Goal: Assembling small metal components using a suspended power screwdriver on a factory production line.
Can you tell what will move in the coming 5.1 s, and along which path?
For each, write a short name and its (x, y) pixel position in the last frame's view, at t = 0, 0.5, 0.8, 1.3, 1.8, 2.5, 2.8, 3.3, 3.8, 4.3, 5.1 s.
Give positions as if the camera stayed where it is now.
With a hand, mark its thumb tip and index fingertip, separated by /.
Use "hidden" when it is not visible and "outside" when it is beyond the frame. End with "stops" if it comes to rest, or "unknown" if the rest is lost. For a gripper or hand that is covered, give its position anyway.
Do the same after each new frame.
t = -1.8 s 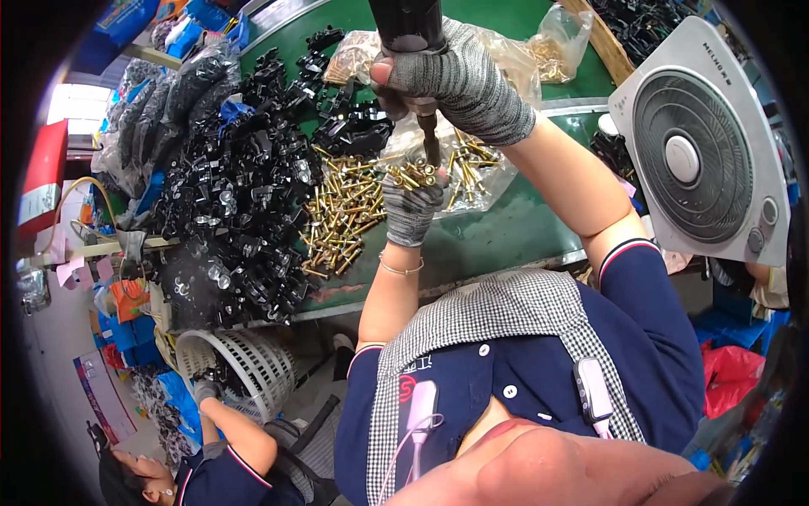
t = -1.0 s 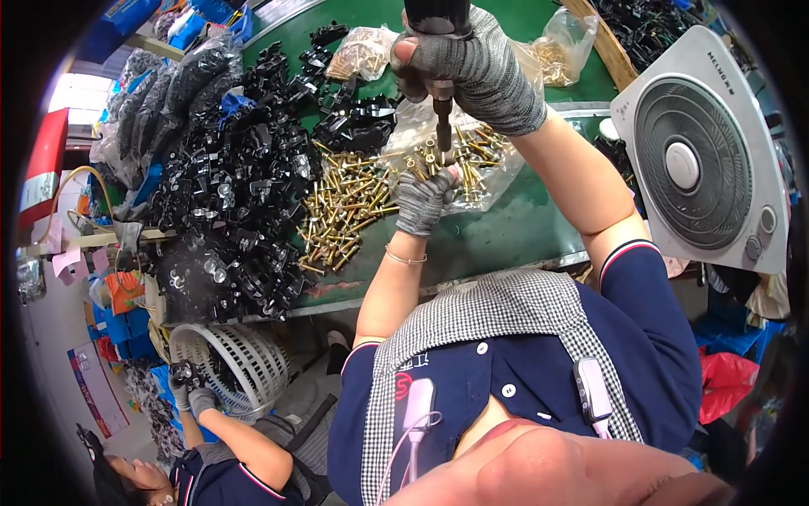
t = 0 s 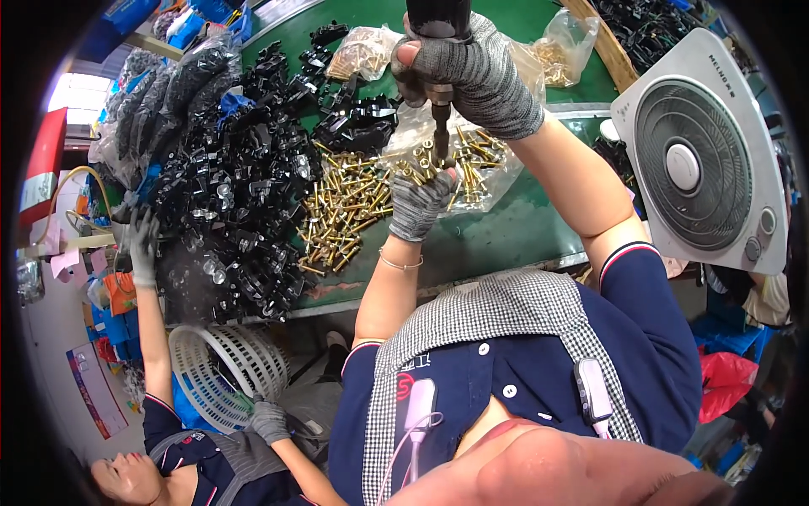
left hand: (449, 172)/(439, 170) (452, 169)/(444, 167) (455, 170)/(453, 169) (453, 175)/(452, 171) (456, 178)/(450, 172) (461, 169)/(444, 172) (459, 168)/(444, 171) (456, 176)/(455, 172) (449, 167)/(445, 166) (454, 155)/(450, 159) (456, 163)/(448, 167)
right hand: (398, 45)/(416, 35) (398, 28)/(409, 24) (386, 35)/(393, 36) (382, 35)/(391, 28) (395, 37)/(401, 38) (376, 45)/(390, 40) (384, 38)/(400, 36) (394, 37)/(405, 33) (387, 47)/(393, 39) (381, 71)/(394, 41) (387, 31)/(397, 31)

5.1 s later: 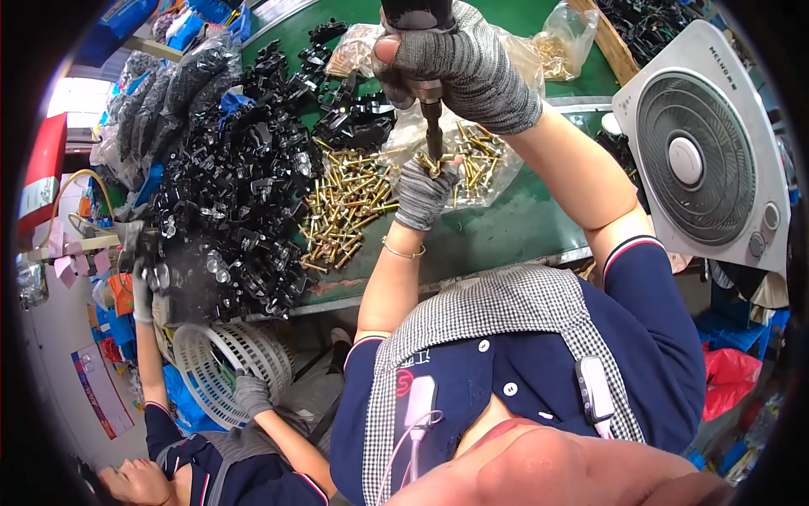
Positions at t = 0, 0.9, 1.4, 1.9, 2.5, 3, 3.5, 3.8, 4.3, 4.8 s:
black power screwdriver: (422, 43) (425, 41) (452, 35) (443, 41) (434, 38) (430, 44) outside outside outside (485, 6)
handful of brass bolts: (434, 164) (438, 158) (425, 151) (425, 158) (425, 157) (436, 159) (421, 137) stops
left hand: (456, 159)/(449, 163) (463, 150)/(444, 138) (445, 153)/(445, 148) (453, 156)/(448, 158) (446, 156)/(443, 163) (447, 155)/(426, 158) (435, 141)/(431, 125) (441, 128)/(442, 113) (409, 138)/(409, 122) (378, 148)/(378, 135)
right hand: (377, 28)/(390, 28) (371, 58)/(384, 37) (392, 27)/(417, 6) (375, 48)/(393, 33) (382, 33)/(388, 25) (376, 43)/(387, 31) (390, 45)/(406, 4) (375, 55)/(383, 35) (360, 56)/(370, 30) (369, 67)/(379, 43)

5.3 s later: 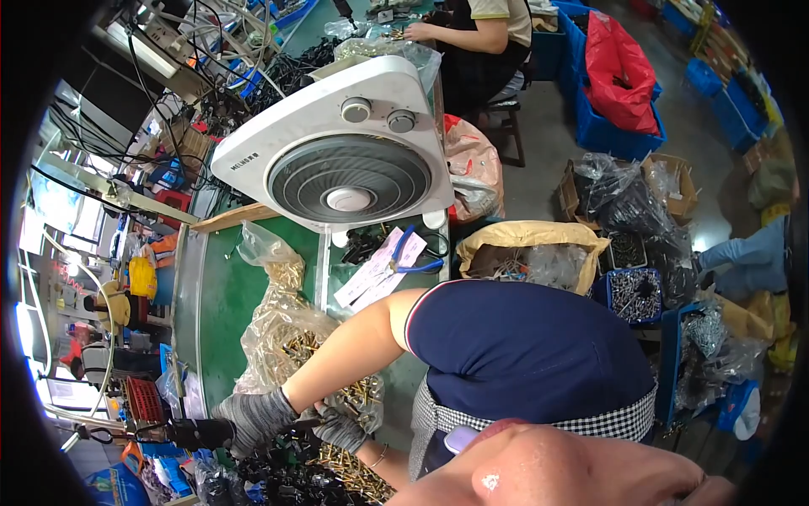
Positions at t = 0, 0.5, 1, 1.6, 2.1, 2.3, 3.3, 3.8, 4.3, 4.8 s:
black power screwdriver: (209, 433) (208, 434) (210, 373) stops
left hand: (324, 455)/(317, 450) (331, 467)/(325, 463) (303, 407)/(301, 401) (292, 372)/(290, 368) (294, 369)/(292, 367) (296, 375)/(294, 374) (320, 371)/(319, 372) (345, 361)/(344, 360) (382, 373)/(378, 371) (395, 410)/(389, 408)
right hand: (247, 454)/(233, 438) (241, 457)/(229, 440) (342, 390)/(321, 361) (480, 297)/(479, 292) (479, 286)/(478, 282) (479, 286)/(479, 282) (673, 223)/(673, 227) (750, 280)/(732, 287) (420, 319)/(418, 303) (391, 405)/(382, 394)

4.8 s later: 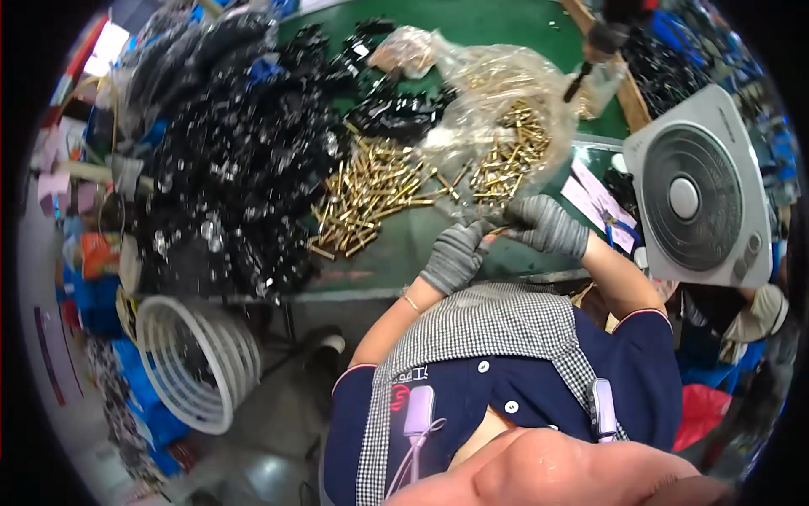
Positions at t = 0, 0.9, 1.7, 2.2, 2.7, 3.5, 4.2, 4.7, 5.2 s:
handful of brass bolts: hidden hidden hidden hidden hidden (414, 234) (387, 248) (387, 246) (402, 236)
left hand: (486, 235)/(483, 226) (441, 267)/(439, 254) (418, 224)/(413, 222) (396, 198)/(385, 187) (406, 234)/(398, 228) (431, 233)/(437, 247) (404, 237)/(411, 250) (401, 234)/(411, 240) (427, 235)/(434, 222)
right hand: (507, 235)/(513, 222) (424, 184)/(421, 179) (464, 180)/(469, 170) (421, 180)/(416, 172) (423, 172)/(422, 161) (387, 165)/(386, 155) (408, 155)/(405, 146) (408, 154)/(401, 152) (413, 226)/(398, 219)

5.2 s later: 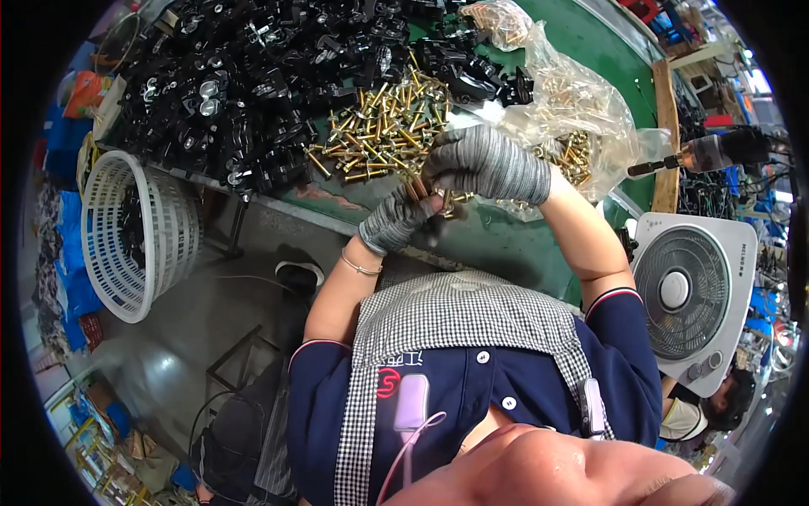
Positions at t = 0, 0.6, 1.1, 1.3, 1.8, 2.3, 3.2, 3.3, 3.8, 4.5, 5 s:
handful of brass bolts: (418, 188) (419, 212) (354, 202) (352, 202) (352, 210) (428, 200) (417, 191) (418, 190) (410, 200) (477, 203) (503, 174)
left hand: (448, 200)/(455, 190) (440, 233)/(444, 225) (384, 208)/(384, 211) (383, 209)/(384, 210) (384, 214)/(384, 213) (460, 213)/(461, 208) (446, 199)/(446, 201) (446, 199)/(444, 204) (438, 212)/(437, 212) (503, 222)/(506, 212) (525, 190)/(516, 187)
right hand: (441, 185)/(428, 170) (430, 193)/(420, 178) (451, 226)/(441, 216) (444, 220)/(432, 204) (459, 231)/(454, 223) (502, 216)/(500, 205) (483, 209)/(482, 202) (478, 215)/(476, 208) (500, 247)/(495, 237) (531, 213)/(530, 198) (699, 161)/(693, 106)

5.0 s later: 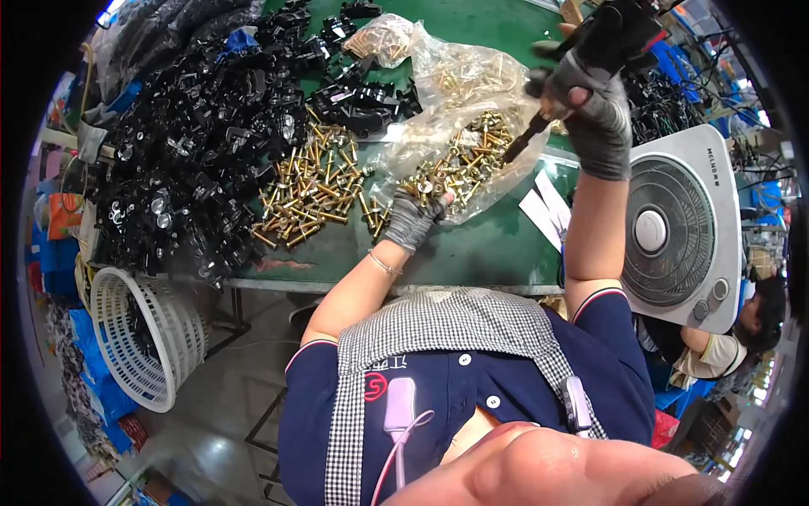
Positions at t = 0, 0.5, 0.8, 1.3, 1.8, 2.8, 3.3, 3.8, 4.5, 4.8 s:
black power screwdriver: (588, 66) (526, 64) (529, 64) (528, 55) (534, 54) (530, 45) (537, 44) (545, 45) (541, 43) (549, 45)
handful of brass bolts: (426, 188) (428, 191) (432, 184) (434, 168) (433, 161) (422, 156) (424, 146) (437, 146) (445, 166) (445, 161)
left hand: (452, 195)/(444, 195) (452, 191)/(447, 176) (454, 190)/(444, 173) (464, 181)/(458, 156) (459, 170)/(451, 170) (451, 166)/(445, 166) (455, 158)/(448, 161) (466, 154)/(460, 154) (443, 180)/(441, 168) (446, 169)/(448, 159)
right hand: (580, 85)/(559, 28) (474, 109)/(474, 54) (483, 88)/(484, 51) (482, 82)/(484, 48) (490, 68)/(492, 33) (495, 57)/(490, 36) (501, 52)/(501, 27) (510, 49)/(506, 27) (500, 42)/(500, 18) (510, 46)/(507, 22)

